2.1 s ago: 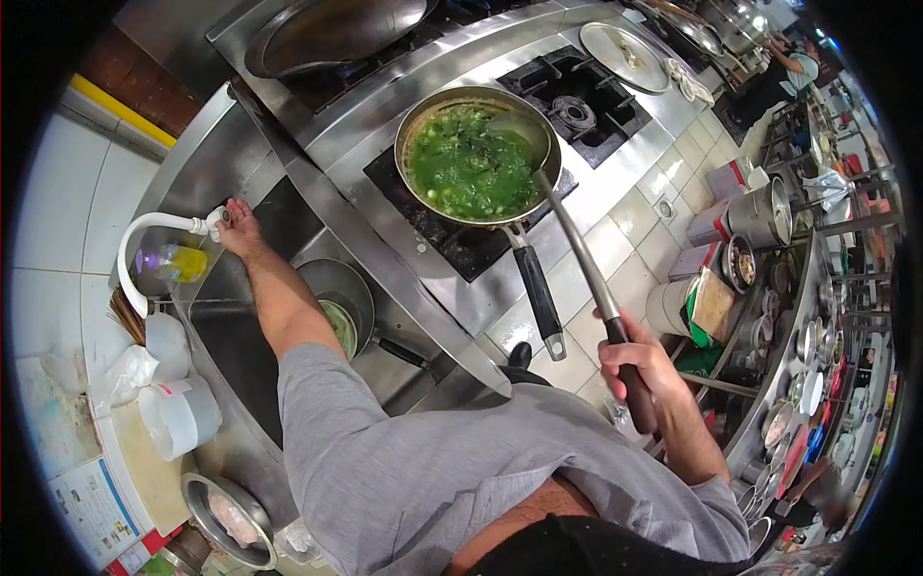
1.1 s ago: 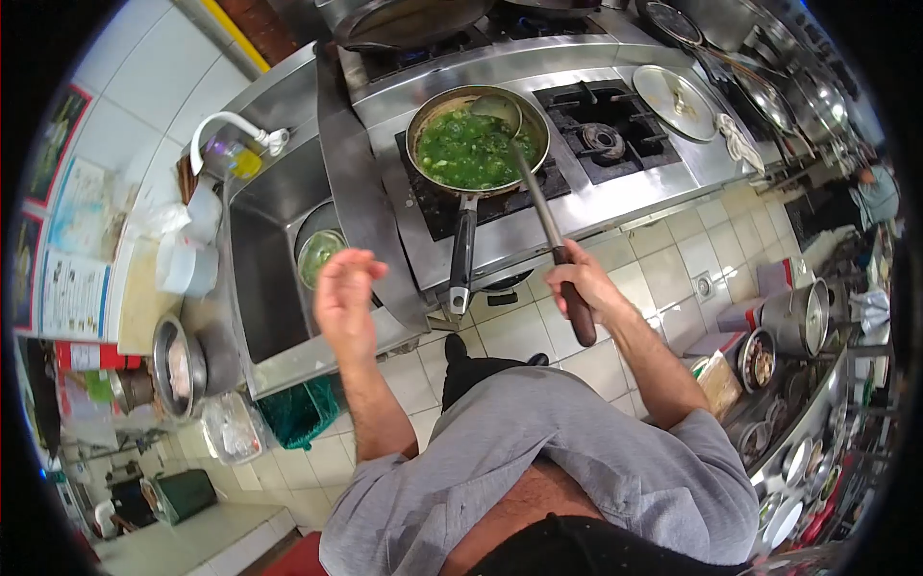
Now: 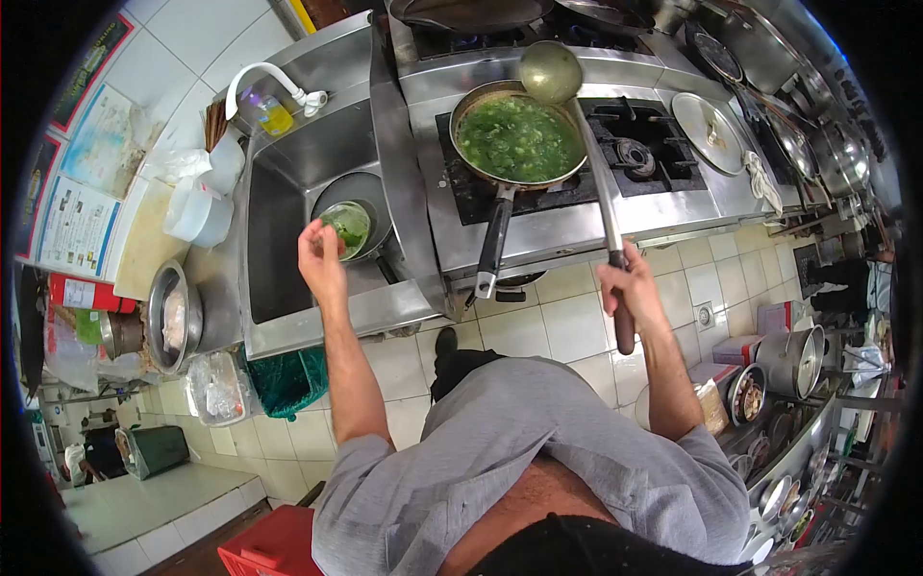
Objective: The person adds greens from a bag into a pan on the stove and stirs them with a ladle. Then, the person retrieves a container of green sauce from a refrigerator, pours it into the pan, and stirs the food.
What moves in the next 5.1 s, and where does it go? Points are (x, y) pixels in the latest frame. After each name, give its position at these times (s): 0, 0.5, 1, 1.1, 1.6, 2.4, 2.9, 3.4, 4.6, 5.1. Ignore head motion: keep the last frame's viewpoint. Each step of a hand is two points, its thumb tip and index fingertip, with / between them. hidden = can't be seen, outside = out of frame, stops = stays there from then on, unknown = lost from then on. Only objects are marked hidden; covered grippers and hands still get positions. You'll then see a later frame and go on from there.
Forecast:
long metal ladle with dark handle: (601, 187) (349, 103) (264, 136) (264, 139) (264, 143) (332, 119) (598, 182) (571, 201) (617, 196) (626, 200)
left hand: (329, 229)/(321, 221) (354, 116)/(345, 116) (310, 100)/(324, 100) (307, 101)/(318, 98) (313, 109)/(320, 99) (339, 146)/(344, 143) (492, 356)/(503, 336) (498, 270)/(499, 270) (497, 259)/(496, 258) (500, 258)/(495, 262)
right hand: (600, 268)/(603, 246) (349, 163)/(355, 150) (266, 159)/(276, 166) (268, 165)/(274, 165) (267, 160)/(276, 169) (361, 175)/(342, 160) (627, 267)/(628, 229) (577, 275)/(579, 248) (643, 270)/(641, 226) (652, 266)/(651, 225)

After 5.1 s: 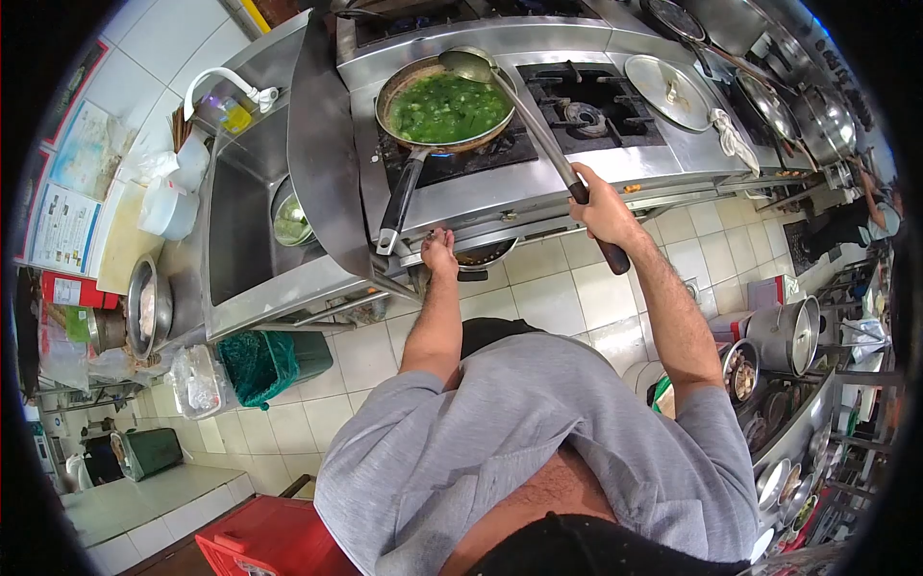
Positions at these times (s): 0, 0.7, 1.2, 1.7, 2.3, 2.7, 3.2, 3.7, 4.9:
long metal ladle with dark handle: (545, 144) (546, 147) (548, 148) (492, 160) (489, 119) (506, 127) (551, 163) (551, 163) hidden
left hand: (439, 228)/(435, 232) (443, 227)/(430, 230) (444, 228)/(425, 231) (449, 238)/(424, 240) (434, 288)/(426, 286) (484, 277)/(475, 270) (574, 297)/(559, 287) (660, 260)/(646, 248) (821, 221)/(818, 220)
right hand: (578, 208)/(574, 166) (581, 216)/(577, 171) (581, 219)/(578, 171) (499, 188)/(494, 184) (523, 225)/(525, 167) (556, 209)/(546, 160) (718, 274)/(719, 258) (753, 287)/(757, 278) (830, 258)/(831, 259)

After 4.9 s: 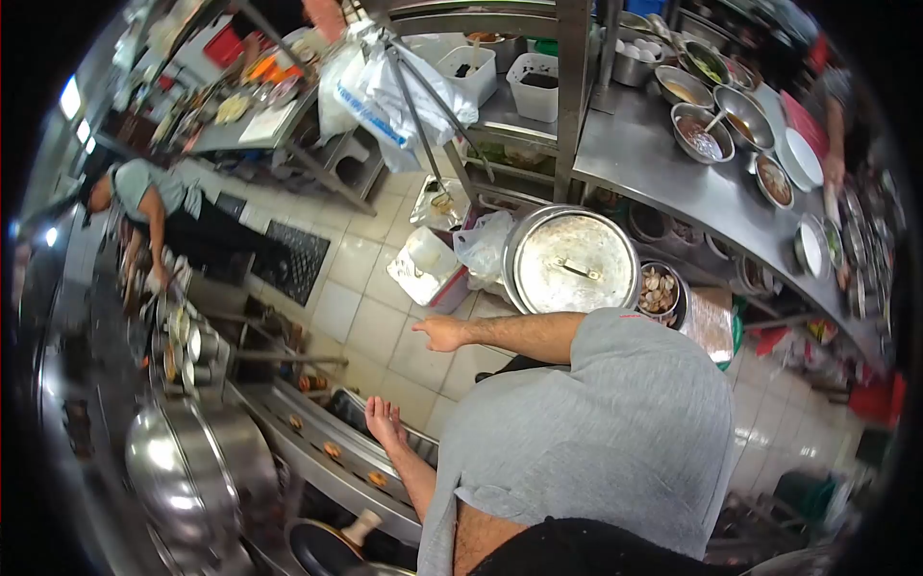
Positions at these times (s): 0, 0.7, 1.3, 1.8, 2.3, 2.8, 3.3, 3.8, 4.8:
left hand: (375, 398)/(370, 395) (265, 233)/(276, 234) (270, 151)/(274, 152) (306, 66)/(310, 65) outside outside outside outside (298, 1)/(299, 3)
right hand: (429, 345)/(411, 329) (342, 224)/(341, 212) (296, 163)/(303, 154) (366, 95)/(372, 93) (410, 30)/(417, 28) (523, 76)/(525, 79) outside outside (352, 2)/(355, 1)

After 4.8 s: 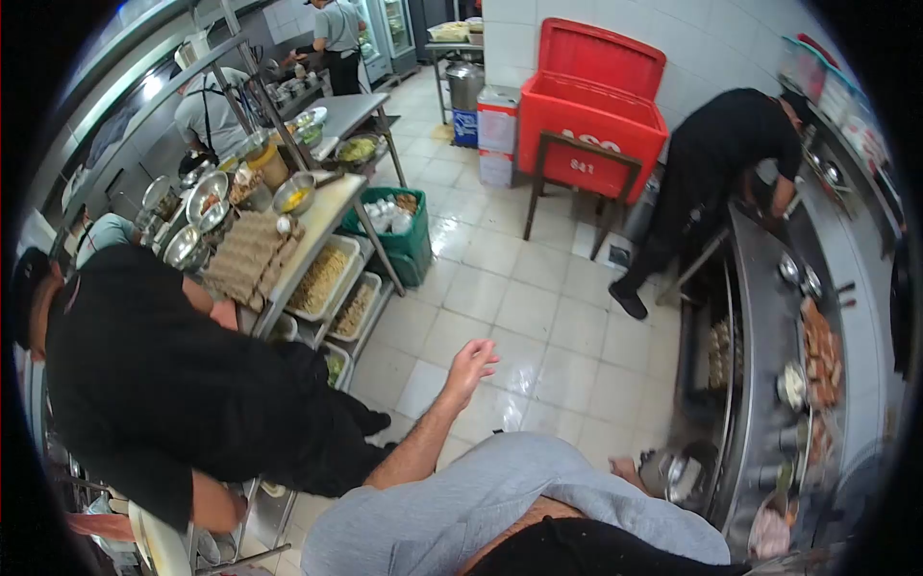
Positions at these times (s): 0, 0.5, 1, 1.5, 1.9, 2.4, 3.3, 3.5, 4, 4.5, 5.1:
left hand: (486, 344)/(491, 346) (468, 179)/(472, 185) (428, 94)/(431, 98) (393, 62)/(395, 64) (376, 51)/(378, 53) (385, 37)/(387, 39) (400, 23)/(401, 24) (405, 20)/(406, 21) (421, 13)/(423, 15) (437, 9)/(438, 10) (446, 4)/(446, 5)
right hand: (604, 456)/(606, 462) (589, 251)/(596, 257) (498, 146)/(501, 148) (445, 79)/(446, 80) (414, 66)/(415, 69) (405, 55)/(406, 57) (444, 60)/(446, 62) (441, 44)/(443, 44) (454, 43)/(457, 45) (469, 23)/(471, 24) outside

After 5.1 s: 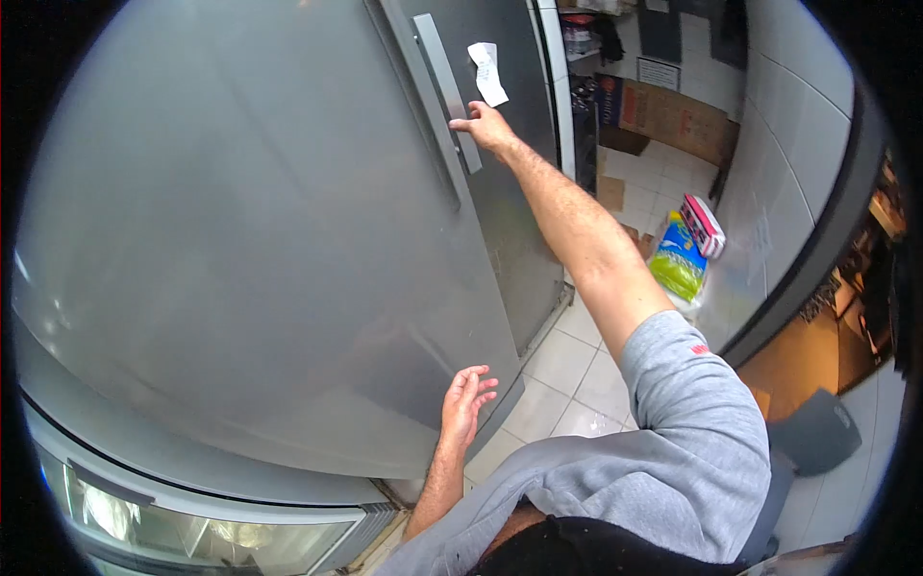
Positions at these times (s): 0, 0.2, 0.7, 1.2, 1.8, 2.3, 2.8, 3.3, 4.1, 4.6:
dark grey freezer door: (512, 158) (509, 150) (656, 73) (639, 121) (650, 130) (615, 137) (611, 138) (610, 143) (617, 179) (254, 435)
white plastic basket of shrimp: hidden hidden (484, 251) (484, 251) (484, 251) (484, 250) (486, 245) (510, 255) (553, 410) (431, 516)
left hand: (472, 374)/(482, 370) (506, 337)/(512, 333) (484, 115)/(471, 120) (508, 214)/(500, 218) (506, 247)/(503, 251) (471, 255)/(475, 253) (472, 246)/(473, 244) (518, 263)/(519, 266) (567, 422)/(557, 422) (441, 534)/(432, 526)
right hand: (450, 127)/(471, 106) (445, 130)/(458, 120) (689, 100)/(678, 100) (710, 114)/(706, 114) (714, 119)/(711, 119) (722, 138)/(722, 138) (726, 147)/(727, 147) (725, 148)/(725, 147) (621, 189)/(618, 170) (456, 462)/(435, 482)

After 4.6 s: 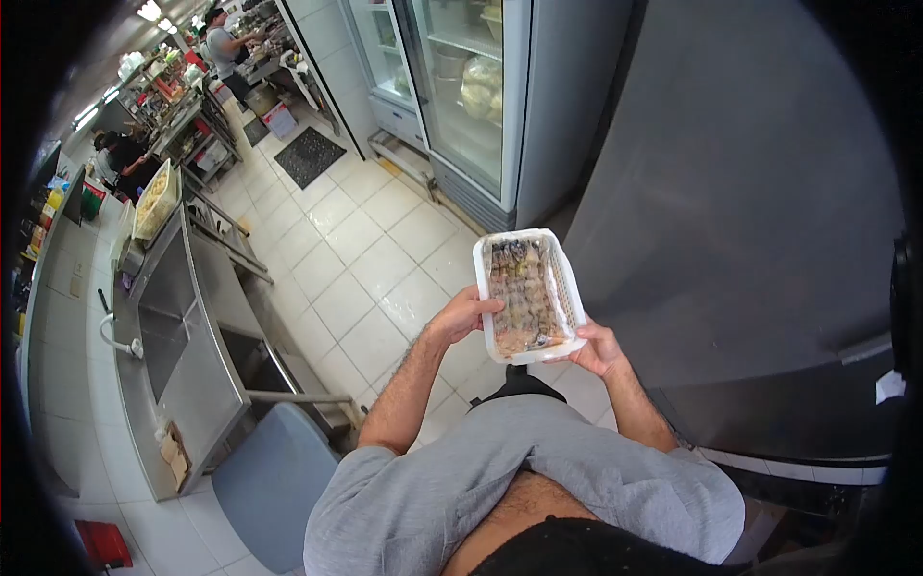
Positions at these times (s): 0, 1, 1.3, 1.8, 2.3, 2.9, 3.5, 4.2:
white plastic basket of shrimp: (528, 295) (506, 209) (502, 194) (476, 134) (502, 149) stops
glass refrigerator door: (461, 94) (402, 73) (383, 67) (322, 85) (327, 98) (322, 80) (305, 17) (294, 27)

